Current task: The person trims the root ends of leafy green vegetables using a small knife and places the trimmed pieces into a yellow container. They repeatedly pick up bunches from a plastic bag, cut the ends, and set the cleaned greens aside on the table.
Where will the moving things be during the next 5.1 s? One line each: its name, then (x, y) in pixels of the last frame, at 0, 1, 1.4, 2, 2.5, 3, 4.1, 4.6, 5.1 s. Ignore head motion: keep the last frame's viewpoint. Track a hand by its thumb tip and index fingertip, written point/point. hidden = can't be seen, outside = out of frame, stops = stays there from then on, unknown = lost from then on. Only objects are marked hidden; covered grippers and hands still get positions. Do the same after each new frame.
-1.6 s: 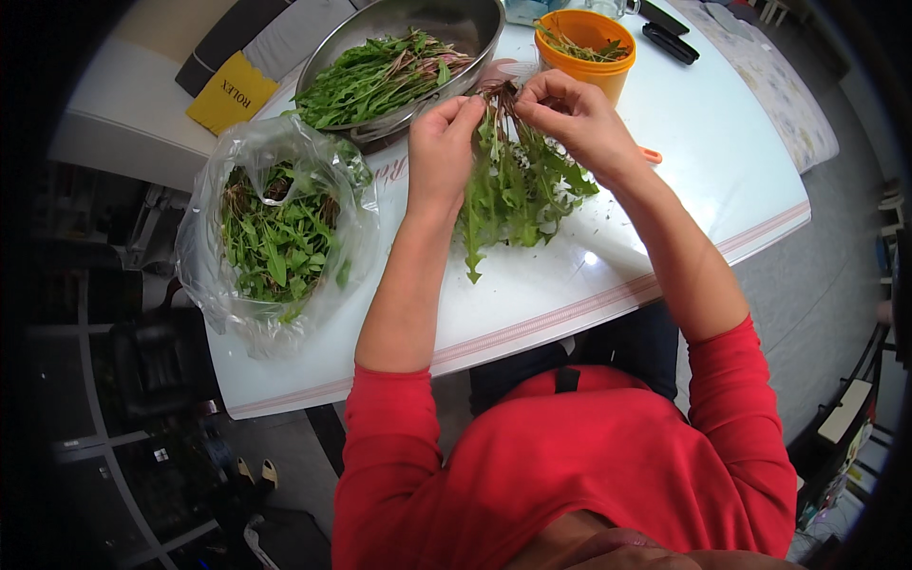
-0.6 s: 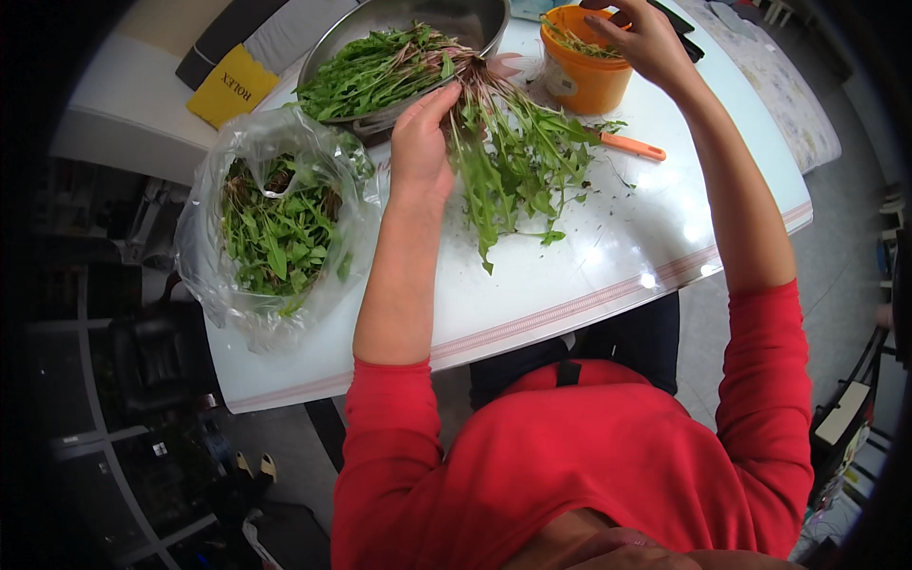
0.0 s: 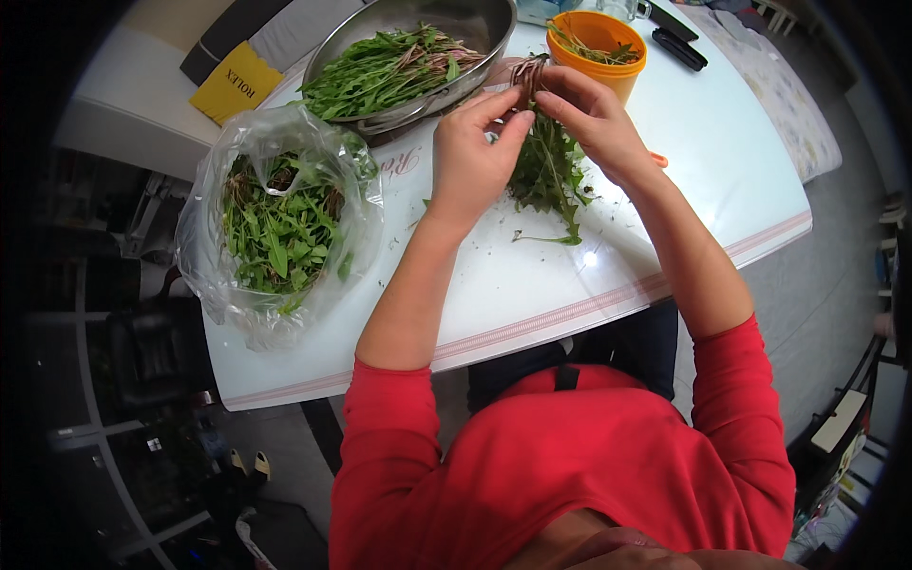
bunch of dandelion greens: (544, 154) (542, 157) (521, 137) (507, 121) (485, 117) (486, 119) (535, 160) (541, 174) (542, 176)
small leaf with thin stem: (556, 239) (556, 239) (556, 239) (556, 239) (574, 235) hidden hidden hidden hidden
left hand: (530, 113)/(526, 90) (509, 95)/(511, 87) (466, 83)/(471, 81) (431, 77)/(435, 67) (408, 79)/(429, 54) (393, 82)/(424, 57) (480, 89)/(499, 79) (502, 98)/(495, 86) (497, 104)/(488, 95)
right hand: (535, 94)/(523, 73) (525, 96)/(514, 98) (551, 130)/(559, 112) (593, 91)/(597, 86) (593, 224)/(587, 203) (620, 102)/(624, 94) (514, 86)/(508, 82) (513, 99)/(514, 94) (523, 102)/(520, 89)

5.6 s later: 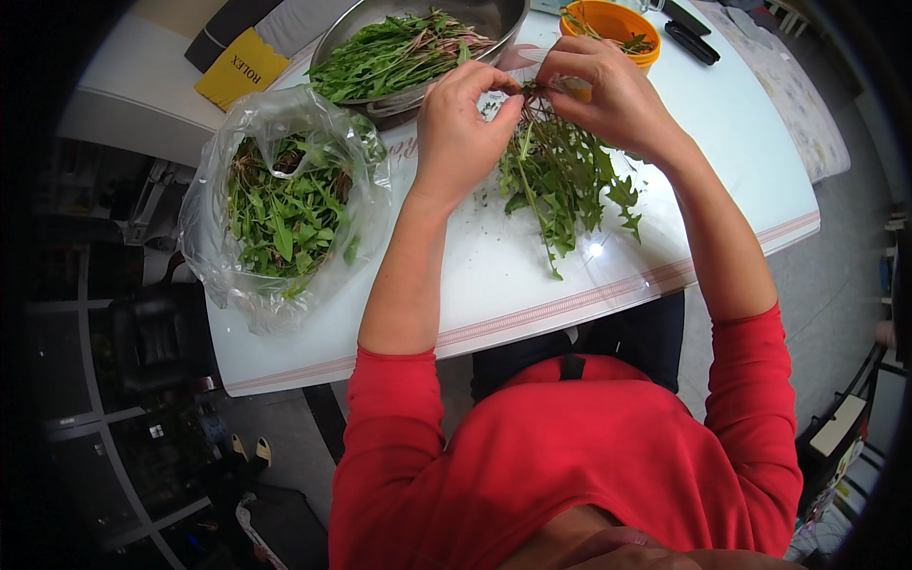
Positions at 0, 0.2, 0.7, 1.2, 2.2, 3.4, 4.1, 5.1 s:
bunch of dandelion greens: (559, 164) (560, 167) (561, 164) (555, 155) (566, 142) (574, 147) (579, 144) (514, 107)
left hand: (516, 99)/(508, 87) (515, 101)/(509, 88) (514, 104)/(510, 96) (518, 87)/(510, 75) (537, 102)/(538, 86) (549, 104)/(548, 86) (547, 101)/(548, 85) (418, 52)/(420, 43)
right hand: (555, 94)/(553, 83) (559, 97)/(557, 84) (574, 91)/(571, 81) (556, 90)/(553, 72) (574, 65)/(573, 65) (564, 69)/(544, 66) (576, 57)/(555, 40) (574, 180)/(564, 170)

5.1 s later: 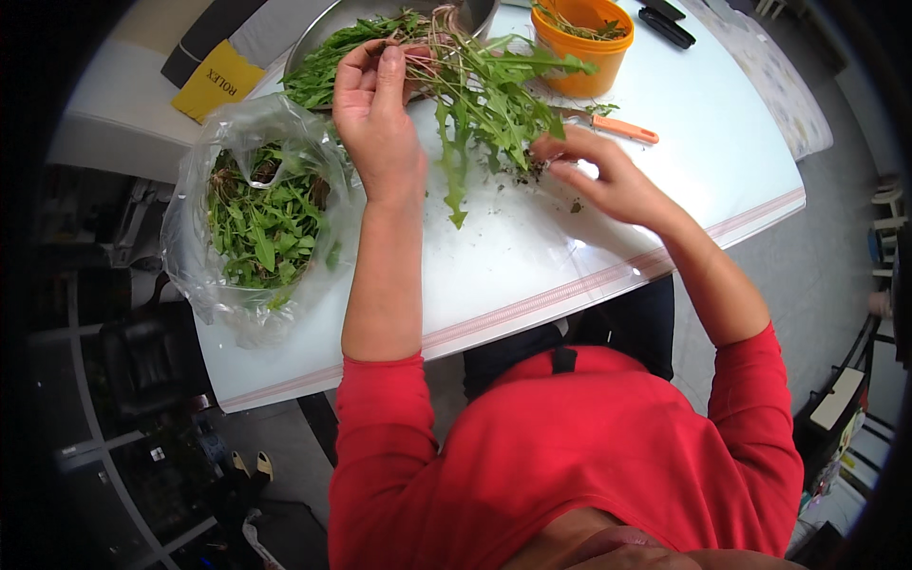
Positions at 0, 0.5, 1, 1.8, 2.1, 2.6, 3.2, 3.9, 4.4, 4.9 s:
bunch of dandelion greens: (487, 100) (524, 119) (558, 89) (568, 119) (560, 130) (562, 128) (557, 135) (558, 123) (556, 141) (550, 116)
left hand: (388, 51)/(389, 41) (473, 59)/(467, 43) (533, 98)/(537, 81) (558, 122)/(560, 104) (543, 111)/(539, 94) (531, 103)/(525, 85) (502, 82)/(499, 67) (460, 68)/(464, 56) (479, 71)/(482, 60) (435, 62)/(441, 52)
right hand: (553, 170)/(542, 161) (517, 37)/(506, 49) (583, 10)/(556, 8) (560, 39)/(546, 32) (572, 56)/(551, 33) (594, 33)/(569, 33) (557, 73)/(541, 36) (607, 57)/(583, 33) (604, 77)/(570, 53) (645, 86)/(624, 57)

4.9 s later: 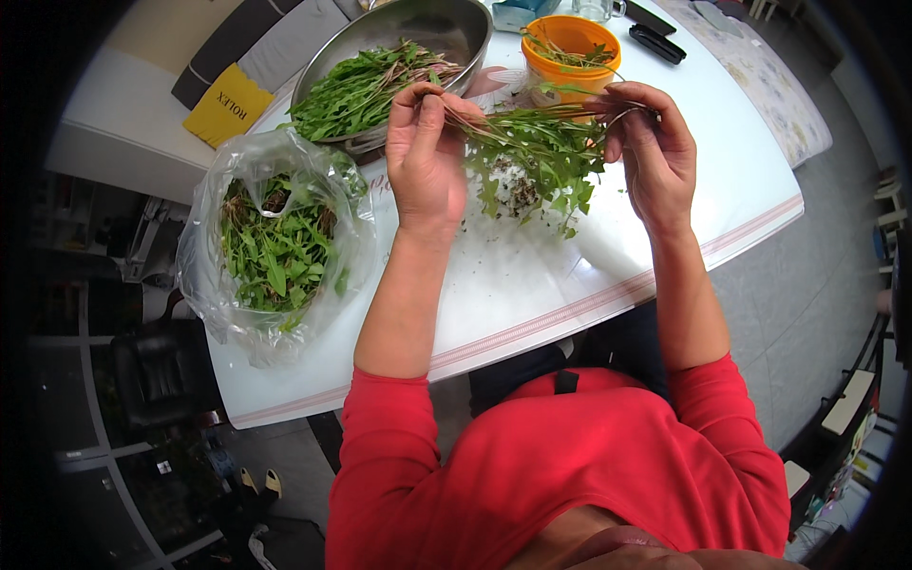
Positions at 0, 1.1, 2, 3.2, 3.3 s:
bunch of dandelion greens: (539, 148) (533, 133) (532, 124) stops
left hand: (429, 100)/(434, 90) (412, 99)/(417, 92) (403, 98)/(408, 95) (388, 100)/(397, 95) (386, 100)/(395, 96)
right hand: (628, 111)/(606, 85) (638, 103)/(618, 79) (647, 100)/(631, 73) (636, 87)/(618, 64) (639, 87)/(622, 65)

